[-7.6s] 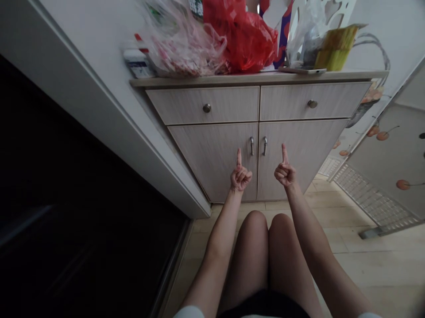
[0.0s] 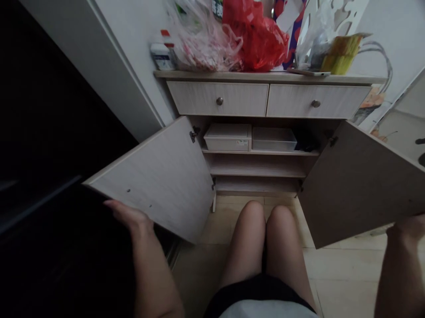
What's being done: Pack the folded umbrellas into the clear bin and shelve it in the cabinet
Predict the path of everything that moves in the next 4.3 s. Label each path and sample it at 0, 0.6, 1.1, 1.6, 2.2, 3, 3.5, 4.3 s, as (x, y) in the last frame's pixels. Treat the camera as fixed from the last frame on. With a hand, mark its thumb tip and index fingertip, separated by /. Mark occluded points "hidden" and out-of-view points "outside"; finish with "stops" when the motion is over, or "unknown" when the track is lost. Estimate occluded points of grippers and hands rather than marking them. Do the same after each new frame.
left cabinet door: (163, 179) (225, 160) (225, 154) (224, 154) (225, 156) stops
right cabinet door: (359, 184) (301, 160) (299, 155) (300, 155) (299, 158) stops
left hand: (101, 204)/(114, 186) (253, 159)/(253, 158) (258, 144)/(258, 144) (259, 143)/(258, 143) (254, 158)/(254, 163) (249, 149)/(252, 165) (250, 148)/(253, 164) (253, 147)/(256, 154)
right hand: outside (277, 150)/(277, 147) (268, 137)/(268, 135) (268, 136)/(269, 133) (272, 156)/(271, 160) (279, 145)/(277, 159) (279, 145)/(278, 160) (279, 148)/(271, 156)

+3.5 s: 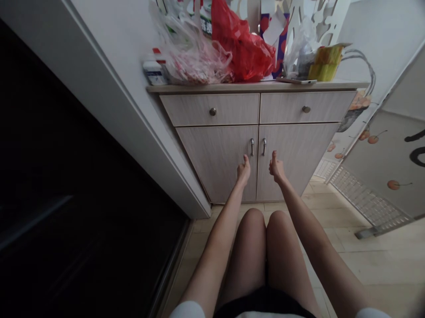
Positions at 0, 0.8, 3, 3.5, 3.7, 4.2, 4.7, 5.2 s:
left cabinet door: (220, 165) (220, 167) (158, 189) (151, 187) stops
right cabinet door: (295, 163) (295, 163) hidden (360, 181) stops
clear plastic bin: (269, 145) (269, 145) (269, 145) (269, 144) (268, 145) (271, 151) (272, 194) (269, 202)
left hand: (246, 155)/(250, 171) (249, 154)/(252, 161) (129, 215)/(131, 208) (257, 149)/(258, 150) (253, 148)/(255, 152) (250, 157)/(254, 160) (245, 211)/(251, 209) (242, 208)/(239, 199)

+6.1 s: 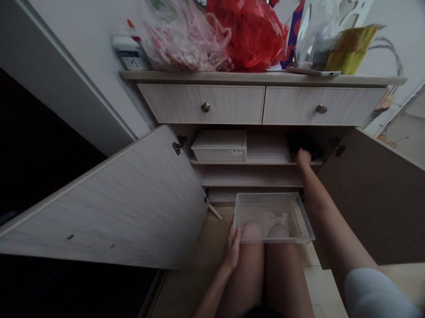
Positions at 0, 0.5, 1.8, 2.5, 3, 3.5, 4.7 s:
navy folded umbrella: (297, 144) (295, 150) (267, 206) stops
black patterned folded umbrella: (307, 143) (307, 143) (307, 143) (305, 147) (303, 147) (301, 156) (268, 215)
right hand: (295, 154)/(299, 152) (302, 158)/(306, 155) (289, 208)/(286, 203) (310, 158)/(312, 154) (301, 157)/(309, 155) (310, 162)/(314, 163) (296, 216)/(286, 212)

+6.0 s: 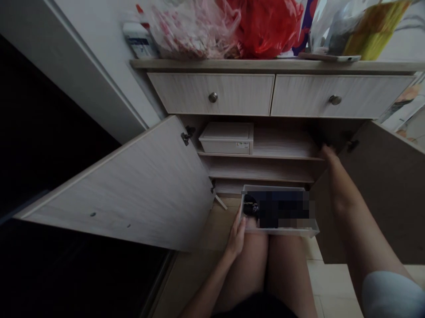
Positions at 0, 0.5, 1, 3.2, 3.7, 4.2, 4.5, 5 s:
clear plastic bin: (278, 210) (278, 211) (278, 212) (280, 211) (281, 210) (306, 190) (301, 186) (297, 190)
white plastic box shell: (227, 138) (227, 138) (227, 138) hidden (232, 144) (226, 167) (228, 169) (233, 177)
blue plaid folded umbrella: hidden (320, 142) (297, 193) (287, 224) stops

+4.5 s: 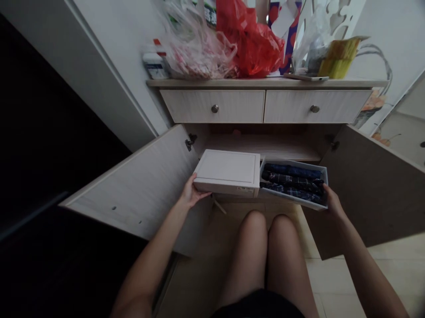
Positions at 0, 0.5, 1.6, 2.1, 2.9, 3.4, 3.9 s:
clear plastic bin: (294, 183) (290, 187) (268, 174) hidden hidden hidden hidden
white plastic box shell: (228, 171) (232, 179) (264, 173) (266, 152) (266, 148) (265, 145) (264, 139)
left hand: (197, 175)/(202, 174) (200, 181)/(205, 180) (238, 180)/(238, 179) (248, 156)/(245, 157) (252, 162)/(250, 153) (253, 157)/(249, 146) (254, 150)/(249, 139)
right hand: (321, 184)/(316, 185) (312, 186)/(307, 189) (304, 164)/(282, 168) (304, 138)/(285, 143) (274, 162)/(277, 151) (272, 157)/(276, 145) (271, 149)/(274, 139)

